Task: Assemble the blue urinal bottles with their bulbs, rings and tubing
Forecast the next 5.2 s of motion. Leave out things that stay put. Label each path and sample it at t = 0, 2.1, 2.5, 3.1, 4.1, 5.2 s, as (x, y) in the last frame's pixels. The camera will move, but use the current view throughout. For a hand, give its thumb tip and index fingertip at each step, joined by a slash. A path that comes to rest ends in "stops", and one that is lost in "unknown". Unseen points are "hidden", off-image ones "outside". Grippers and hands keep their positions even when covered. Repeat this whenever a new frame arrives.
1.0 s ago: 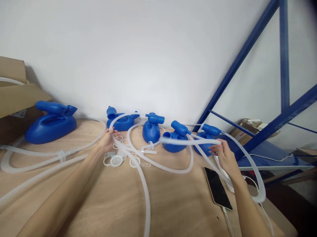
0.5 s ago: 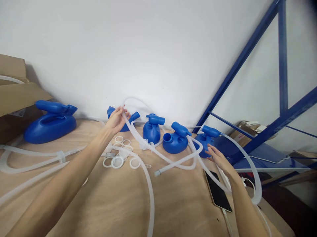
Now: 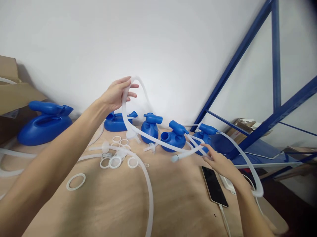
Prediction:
blue urinal bottle: (173, 141) (173, 141) (173, 141) (173, 141) (174, 147) (171, 156)
blue funnel bulb: (178, 128) (178, 128) (178, 128) (178, 129) (173, 132) (172, 137)
translucent tube with white lid: (141, 86) (133, 117) stops
white sealing ring: hidden hidden hidden (112, 158) (164, 141) (161, 140)
left hand: (133, 82)/(134, 80) (94, 157)/(104, 151) (108, 168)/(113, 171) (111, 164)/(110, 162) (165, 146)/(169, 138) (159, 146)/(167, 133)
right hand: (203, 154)/(200, 146) (202, 155)/(210, 156) (179, 138)/(187, 128) (177, 132)/(183, 128) (172, 137)/(177, 131) (172, 136)/(170, 132)

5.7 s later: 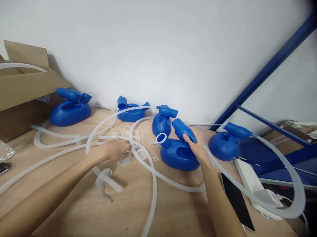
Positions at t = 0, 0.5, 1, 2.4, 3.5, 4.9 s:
blue funnel bulb: (184, 131) (196, 133) (179, 137) (213, 125) (208, 139) (147, 124)
translucent tube with metal clamp: (166, 180) (166, 180) (166, 180) (166, 180) (117, 171) (116, 185)
white sealing ring: (117, 153) (120, 152) (163, 132) (198, 117) (183, 134) (149, 107)
right hand: (184, 133)/(186, 125) (209, 132)/(196, 123) (192, 136)/(179, 127) (218, 125)/(216, 124) (220, 146)/(211, 126) (217, 173)/(217, 175)

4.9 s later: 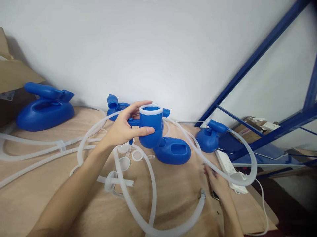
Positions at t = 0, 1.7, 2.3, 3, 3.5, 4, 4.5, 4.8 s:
blue funnel bulb: (151, 127) (113, 104) (102, 96) (91, 130) (129, 164) (139, 172) (139, 167) (139, 167)
translucent tube with white lid: (116, 114) (116, 114) (110, 98) (99, 71) (118, 66) (103, 97) (106, 98) (100, 97)
white sealing ring: (151, 109) (105, 88) (82, 70) (80, 114) (142, 157) (150, 162) (152, 158) (152, 158)
left hand: (156, 130)/(151, 103) (117, 101)/(106, 86) (92, 88)/(89, 82) (100, 146)/(90, 85) (134, 172)/(144, 155) (149, 164)/(145, 157) (153, 137)/(159, 126) (144, 131)/(148, 120)
right hand: (205, 164)/(204, 165) (176, 181)/(173, 161) (103, 182)/(103, 161) (108, 171)/(101, 152) (164, 124)/(165, 112) (158, 129)/(154, 119) (164, 136)/(160, 121) (171, 147)/(169, 136)

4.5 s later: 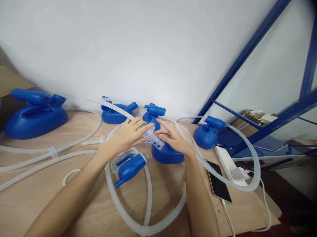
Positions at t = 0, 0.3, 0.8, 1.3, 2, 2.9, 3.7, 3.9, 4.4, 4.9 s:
blue urinal bottle: (167, 153) (169, 150) (168, 152) (169, 151) (170, 150) (173, 151) (178, 133) (183, 140) (175, 152) (176, 153)
blue funnel bulb: (131, 169) (131, 169) (131, 169) (131, 169) (131, 169) (131, 169) (136, 173) (135, 173) (132, 174) (130, 152)
translucent tube with white lid: (94, 100) (88, 99) (116, 122) (119, 122) (117, 122) (123, 121) (138, 50) (131, 58) (124, 116) (128, 115)
white sealing ring: (144, 159) (144, 159) (144, 159) (144, 159) (144, 159) (144, 159) (149, 163) (148, 163) (148, 165) (142, 139)
left hand: (147, 137)/(153, 125) (138, 131)/(142, 120) (156, 144)/(154, 127) (157, 142)/(155, 127) (157, 140)/(159, 127) (158, 136)/(158, 137) (138, 178)/(147, 156) (136, 175)/(147, 157) (139, 176)/(148, 158) (136, 154)/(144, 142)
right hand: (158, 135)/(155, 120) (167, 147)/(165, 135) (163, 149)/(163, 137) (163, 149)/(163, 138) (163, 138)/(165, 140) (159, 139)/(169, 146) (186, 120)/(186, 130) (188, 124)/(189, 133) (171, 138)/(170, 137) unknown

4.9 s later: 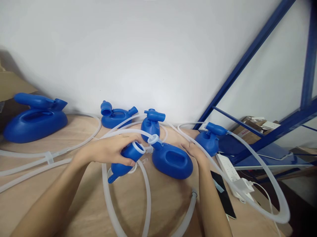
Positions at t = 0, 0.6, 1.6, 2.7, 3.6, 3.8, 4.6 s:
blue funnel bulb: (127, 160) (117, 142) (132, 129) (162, 151) (150, 134) (148, 133) (151, 134)
translucent tube with white lid: (126, 121) (165, 111) (186, 120) (207, 114) (202, 117) (200, 109) (197, 100)
white sealing ring: (139, 147) (118, 121) (105, 126) (136, 158) (124, 136) (123, 133) (128, 139)
left hand: (134, 162)/(142, 149) (125, 132)/(120, 124) (129, 134)/(125, 118) (159, 165)/(156, 146) (144, 133)/(140, 126) (144, 131)/(137, 124) (150, 144)/(143, 126)

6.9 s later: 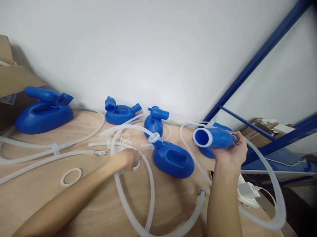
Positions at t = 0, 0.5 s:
left hand: (129, 170)/(134, 166) (130, 167)/(134, 159)

